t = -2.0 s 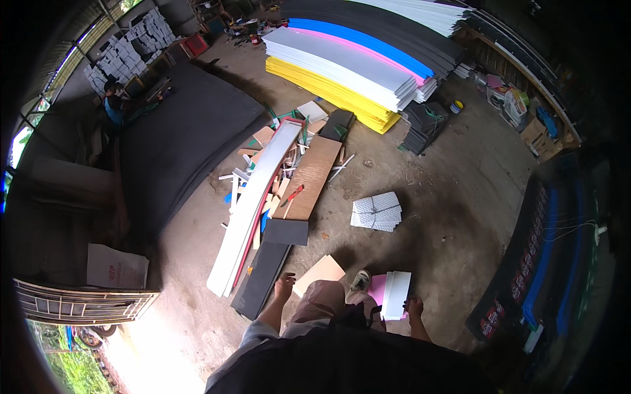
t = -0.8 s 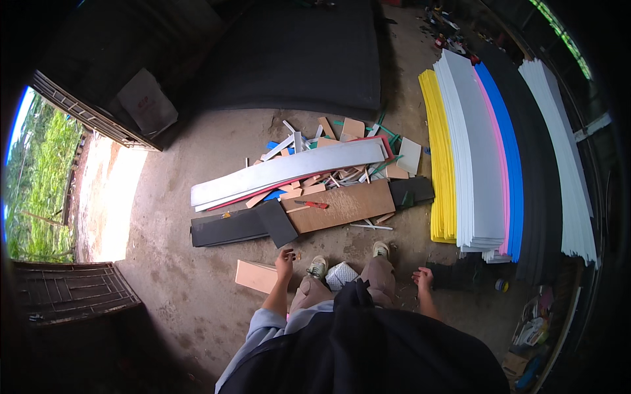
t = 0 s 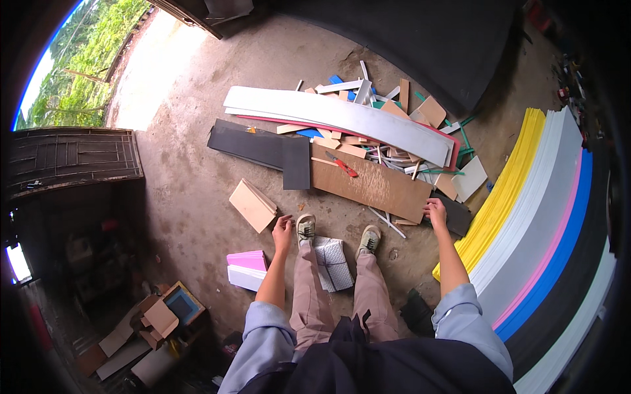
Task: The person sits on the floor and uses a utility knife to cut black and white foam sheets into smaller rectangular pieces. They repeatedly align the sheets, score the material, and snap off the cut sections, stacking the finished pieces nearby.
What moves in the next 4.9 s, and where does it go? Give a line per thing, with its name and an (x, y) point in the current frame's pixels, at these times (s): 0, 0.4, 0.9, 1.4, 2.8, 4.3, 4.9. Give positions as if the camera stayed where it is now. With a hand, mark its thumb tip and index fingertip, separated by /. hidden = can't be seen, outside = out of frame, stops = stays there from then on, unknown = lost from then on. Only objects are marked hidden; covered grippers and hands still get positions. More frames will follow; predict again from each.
red utility knife: (343, 165) (343, 165) (343, 165) (343, 165) hidden (375, 162) (348, 155)
black rectangular foam piece: (297, 164) (297, 164) (297, 164) (297, 164) (297, 164) (297, 164) (297, 181)
long white foam strip: (343, 114) (343, 114) (347, 106) (368, 105) (373, 149) (359, 167) (359, 167)
left hand: (289, 221)/(291, 216) (334, 171)/(336, 168) (328, 135)/(330, 131) (312, 122)/(313, 126) (317, 163)/(318, 163) (279, 174)/(276, 173) (288, 181)/(287, 179)
right hand: (431, 203)/(428, 200) (386, 161)/(384, 159) (390, 130)/(390, 131) (419, 146)/(418, 141) (431, 160)/(429, 157) (375, 171)/(381, 164) (350, 163)/(357, 158)

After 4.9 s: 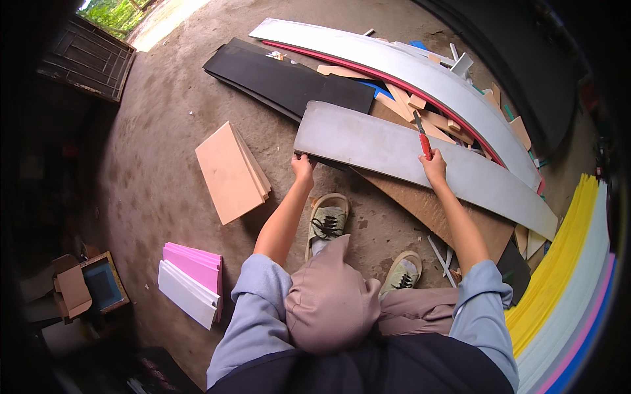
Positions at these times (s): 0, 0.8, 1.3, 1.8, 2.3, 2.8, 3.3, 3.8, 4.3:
red utility knife: (424, 141) (451, 151) (442, 157) (471, 160) stops
black rectangular foam piece: (317, 160) (349, 143) (362, 136) (357, 144) (355, 146) (369, 151) (389, 163) (406, 162) (399, 154)
long white foam strip: (429, 161) (429, 161) (429, 161) (429, 161) (429, 161) (441, 179) (476, 167) (483, 158) (459, 166)
left hand: (304, 152)/(303, 150) (288, 97)/(289, 96) (311, 125)/(303, 115) (316, 131)/(303, 123) (319, 139)/(309, 119) (307, 142)/(302, 128) (321, 150)/(317, 136) (334, 147)/(326, 133) (350, 142)/(344, 124)
right hand: (419, 156)/(429, 153) (444, 163)/(454, 161) (440, 171)/(452, 164) (412, 160)/(425, 155) (401, 169)/(413, 165) (466, 204)/(467, 213) (503, 186)/(509, 191) (495, 185)/(502, 182) (434, 166)/(448, 159)

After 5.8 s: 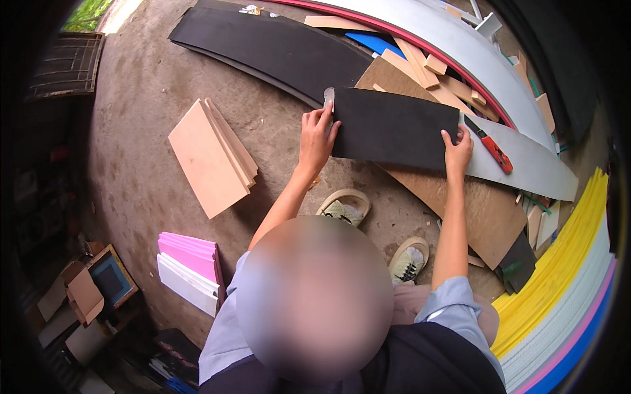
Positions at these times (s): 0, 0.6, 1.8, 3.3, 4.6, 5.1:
red utility knife: (491, 147) (491, 147) (491, 147) (491, 147) (427, 150) (414, 199)
black rectangular foam piece: (394, 128) (395, 128) (396, 129) (362, 115) hidden (363, 113)
left hand: (340, 125)/(333, 103) (336, 158)/(345, 127) (439, 171)/(448, 130) (410, 127)/(416, 102) unknown
right hand: (444, 131)/(459, 126) (445, 138)/(456, 125) (439, 138)/(448, 137) (411, 133)/(421, 131) (424, 119)/(432, 117) (414, 169)/(418, 168)

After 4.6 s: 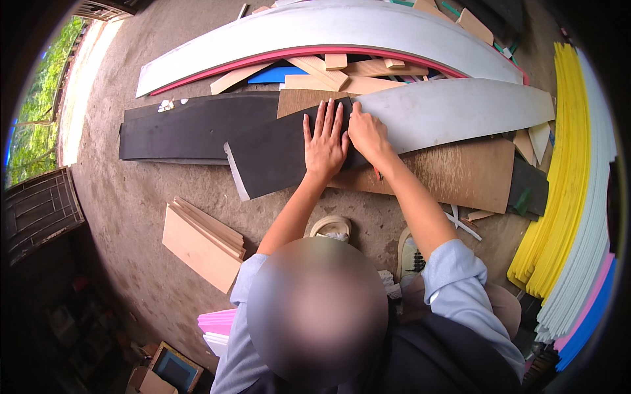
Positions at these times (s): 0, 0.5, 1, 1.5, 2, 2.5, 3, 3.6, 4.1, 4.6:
red utility knife: (370, 148) (382, 198) (390, 209) (371, 150) (382, 197) (401, 200) (371, 134) (401, 123) (447, 118) (421, 191)
black rectangular foam piece: hidden (294, 149) (295, 148) (293, 149) (295, 148) (294, 148) (219, 139) (200, 136) stops
long white foam strip: (402, 117) (402, 117) (402, 117) (402, 117) (402, 117) (402, 117) (402, 117) (399, 122) (409, 115) (429, 134)
right hand: (352, 119)/(359, 112) (370, 170)/(372, 166) (381, 188)/(385, 183) (353, 120)/(360, 119) (371, 171)/(373, 170) (384, 175)/(385, 183) (362, 115)/(368, 118) (397, 111)/(400, 116) (450, 106)/(447, 108) (411, 158)/(416, 156)

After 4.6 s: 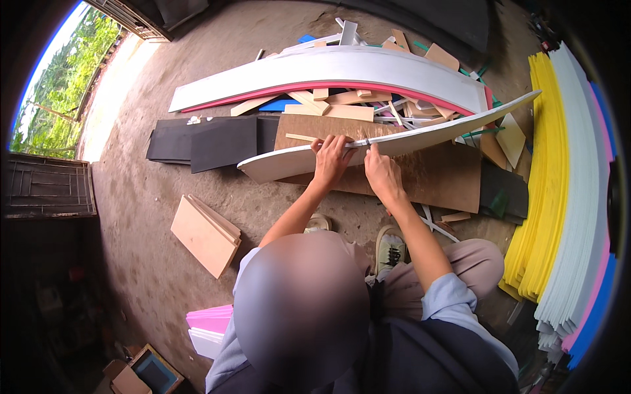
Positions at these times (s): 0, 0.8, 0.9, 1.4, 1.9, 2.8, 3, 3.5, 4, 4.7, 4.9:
red utility knife: (380, 179) (378, 193) (377, 195) (389, 188) (399, 182) (366, 112) (347, 117) (362, 128) (365, 139) (343, 154) (349, 149)
black rectangular foam piece: (224, 144) (224, 144) (224, 144) (224, 144) (224, 144) (224, 144) (224, 144) (224, 144) (226, 141) (196, 122) (229, 137)
long white foam strip: (394, 145) (396, 149) (395, 151) (386, 153) (441, 128) stops
white rectangular foam piece: hidden hidden hidden hidden (285, 147) (284, 104) (270, 118) (301, 136) (311, 147) (287, 159) (288, 159)
left hand: (355, 150)/(350, 142) (353, 158)/(353, 150) (351, 160)/(354, 151) (350, 156)/(351, 146) (324, 117)/(317, 107) (230, 138)/(231, 134) (231, 163)/(215, 160) (239, 183)/(237, 186) (252, 154)/(249, 171) (186, 156)/(180, 153) (190, 161)/(194, 159)
right hand: (369, 153)/(374, 153) (368, 165)/(371, 167) (367, 167)/(370, 168) (360, 178)/(363, 177) (388, 165)/(392, 169) (357, 81)/(356, 83) (335, 101)/(338, 98) (355, 119)/(360, 115) (361, 136)/(365, 131) (339, 149)/(341, 144) (341, 139)/(342, 136)

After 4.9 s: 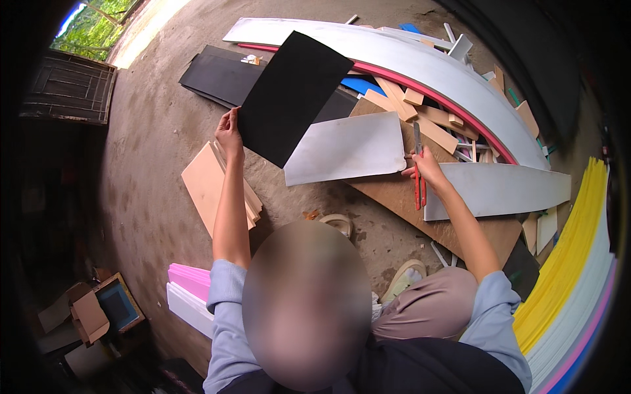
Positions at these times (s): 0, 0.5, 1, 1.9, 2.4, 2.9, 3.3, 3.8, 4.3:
red utility knife: (419, 171) (446, 167) stops
black rectangular foam piece: (292, 98) (339, 149) (337, 151) (336, 148) (337, 148) (338, 148) (341, 148) stops
white rectangular foam piece: (345, 148) (397, 142) (398, 124) (395, 122) (394, 122) (395, 125) (398, 128) (400, 129) (408, 124)
left hand: (233, 108)/(238, 107) (298, 118)/(297, 121) (287, 162)/(281, 153) (290, 162)/(283, 150) (291, 161)/(284, 150) (288, 163)/(281, 152) (286, 162)/(280, 152) (282, 162)/(267, 144) (376, 181)/(381, 127)
right hand: (414, 155)/(414, 152) (443, 173)/(452, 159) (396, 152)/(399, 136) (397, 149)/(400, 132) (398, 148)/(401, 132) (397, 150)/(399, 136) (395, 151)/(397, 141) (398, 148)/(400, 140) (440, 179)/(450, 164)

